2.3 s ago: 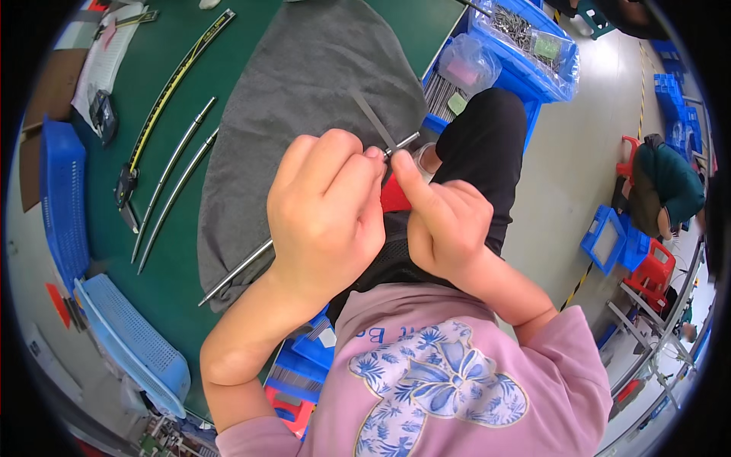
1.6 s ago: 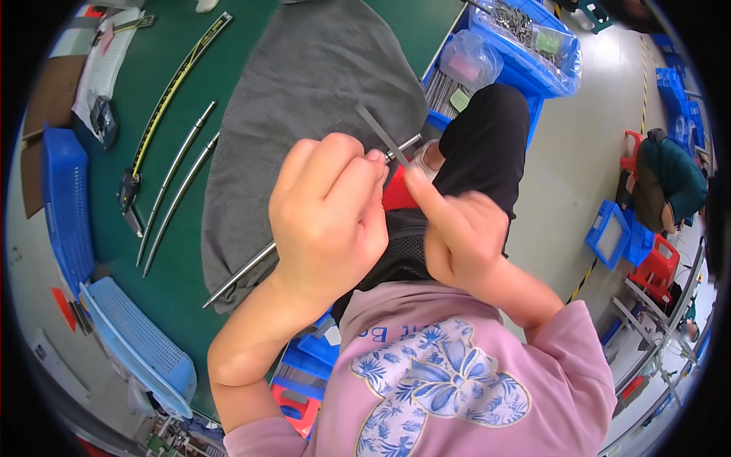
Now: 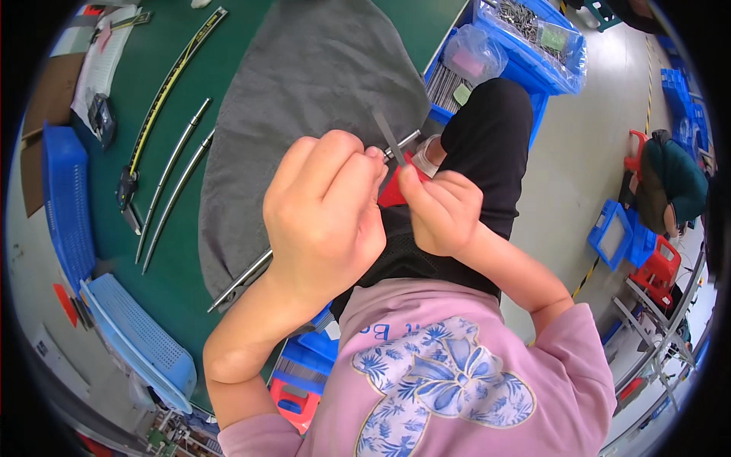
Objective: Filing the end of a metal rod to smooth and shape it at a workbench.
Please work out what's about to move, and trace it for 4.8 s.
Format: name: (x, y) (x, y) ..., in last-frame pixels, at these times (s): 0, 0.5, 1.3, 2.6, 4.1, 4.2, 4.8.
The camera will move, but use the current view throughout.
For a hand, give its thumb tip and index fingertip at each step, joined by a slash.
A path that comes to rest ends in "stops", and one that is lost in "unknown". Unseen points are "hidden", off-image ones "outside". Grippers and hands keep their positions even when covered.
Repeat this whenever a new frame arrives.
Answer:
flat metal hand file: (391, 139) (401, 154) (388, 137) (395, 142) (370, 128) (394, 151) (385, 140)
right hand: (407, 193)/(390, 165) (414, 190)/(398, 165) (402, 189)/(387, 164) (449, 217)/(413, 168) (399, 184)/(381, 163) (402, 184)/(387, 162) (431, 191)/(404, 158)

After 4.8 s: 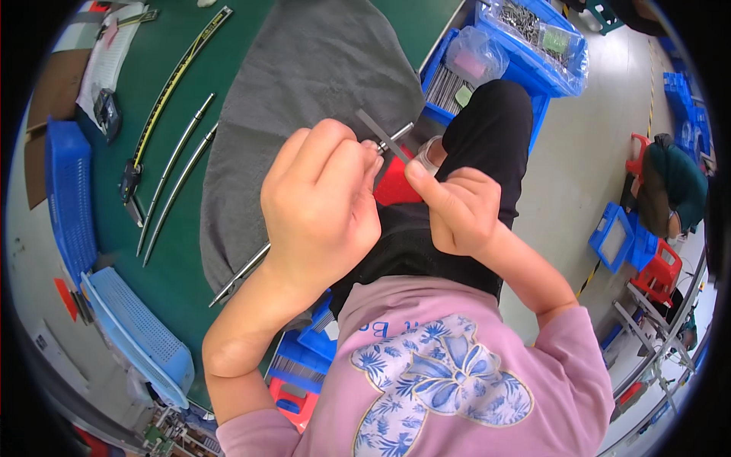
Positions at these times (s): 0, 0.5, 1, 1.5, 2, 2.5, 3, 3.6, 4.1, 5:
flat metal hand file: (386, 138) (377, 129) (430, 155) (399, 151) (387, 136) (397, 136) (385, 115) (398, 134) (374, 106) (373, 108)
right hand: (431, 190)/(404, 156) (407, 179)/(389, 156) (446, 208)/(439, 181) (445, 216)/(426, 182) (438, 218)/(409, 173) (434, 208)/(406, 168) (426, 190)/(402, 159) (427, 197)/(403, 168) (427, 188)/(397, 154) (428, 189)/(397, 158)

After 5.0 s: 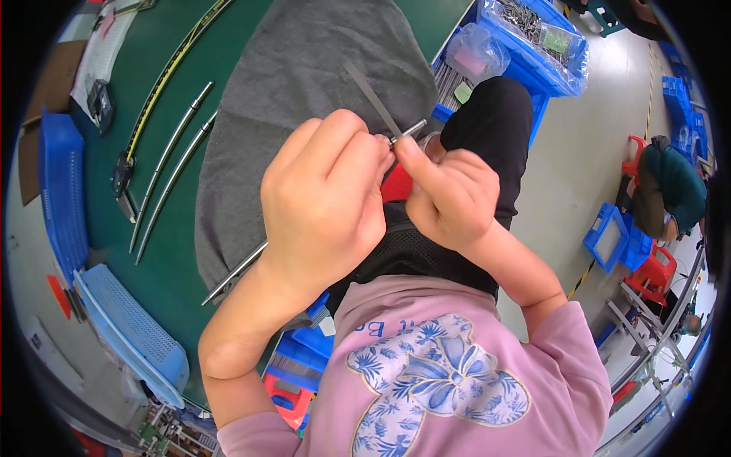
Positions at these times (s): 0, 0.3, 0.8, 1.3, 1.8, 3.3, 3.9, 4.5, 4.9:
steel rod with collar: (313, 203) (315, 203) (312, 201) (314, 201) (314, 228) (302, 210) stops
flat metal hand file: (375, 102) (450, 166) (424, 166) (446, 79) (444, 84) (397, 135) (394, 121) (386, 112) (388, 117)
left hand: (375, 162)/(378, 155) (371, 163)/(373, 154) (368, 157)/(366, 155) (368, 166)/(368, 160) (383, 197)/(383, 189) (381, 163)/(374, 161) stops
right hand: (428, 184)/(399, 152) (459, 218)/(446, 195) (455, 218)/(441, 193) (434, 161)/(427, 130) (419, 171)/(429, 173) (424, 184)/(417, 195) (408, 170)/(406, 183) (407, 167)/(409, 181) (411, 178)/(411, 194)

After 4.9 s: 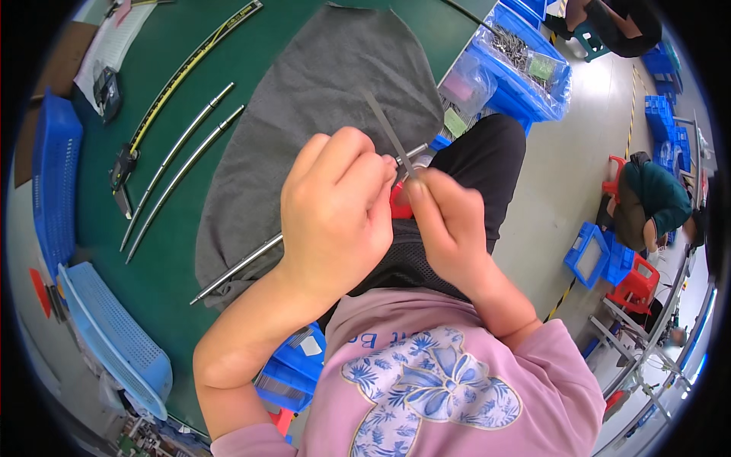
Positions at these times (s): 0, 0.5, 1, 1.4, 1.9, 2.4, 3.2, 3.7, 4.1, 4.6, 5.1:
flat metal hand file: (389, 134) (383, 130) (405, 162) (381, 131) (392, 148) (410, 161) (383, 140) (393, 149) (376, 131) (403, 164) (384, 143)
right hand: (409, 192)/(407, 207) (405, 187)/(407, 202) (409, 202)/(412, 214) (408, 191)/(411, 207) (406, 193)/(411, 206) (429, 209)/(424, 222) (409, 193)/(421, 207) (412, 195)/(425, 212) (402, 190)/(413, 203) (422, 205)/(420, 209) (408, 199)/(418, 210)

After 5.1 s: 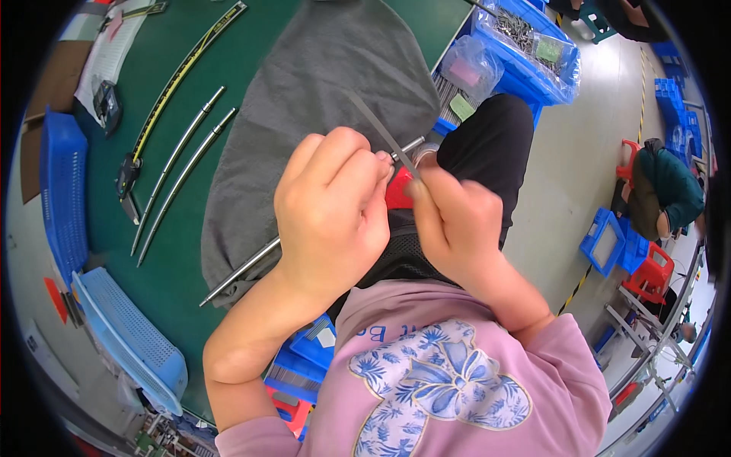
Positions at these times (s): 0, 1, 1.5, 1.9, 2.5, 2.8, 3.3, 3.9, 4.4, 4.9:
flat metal hand file: (385, 135) (398, 149) (376, 123) (397, 154) (392, 146) (389, 136) (397, 149) (445, 128) (390, 147) (398, 146)
right hand: (412, 191)/(422, 202) (416, 199)/(427, 209) (405, 183)/(417, 193) (415, 195)/(419, 197) (392, 178)/(402, 185) (394, 176)/(401, 183) (401, 183)/(409, 188) (437, 179)/(426, 184) (419, 199)/(407, 191) (415, 197)/(413, 180)

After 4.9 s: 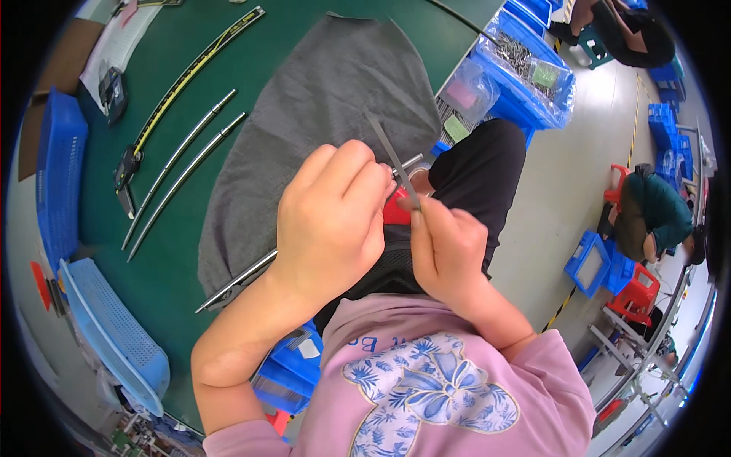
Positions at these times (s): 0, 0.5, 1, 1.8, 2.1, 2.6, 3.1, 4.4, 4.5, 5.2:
steel rod with collar: (311, 227) (309, 226) (308, 227) (311, 226) (310, 225) (310, 227) (311, 222) (312, 224) (311, 225) (279, 222)
flat metal hand file: (395, 162) (396, 141) (392, 137) (401, 151) (396, 145) (400, 159) (378, 134) (430, 154) (453, 120) (349, 97)
left hand: (380, 179)/(375, 184) (383, 181)/(377, 182) (383, 180)/(378, 181) (387, 178)/(381, 181) (384, 180)/(378, 183) (382, 177)/(376, 180) (375, 182)/(375, 179) (373, 186)/(371, 182) (371, 188)/(372, 183) (353, 154)/(342, 155)
right hand: (407, 212)/(408, 195) (402, 201)/(404, 181) (405, 203)/(405, 181) (409, 206)/(409, 180) (408, 201)/(408, 173) (408, 204)/(407, 177) (403, 192)/(403, 164) (438, 201)/(430, 188) (437, 168)/(437, 154) (384, 135)/(380, 116)

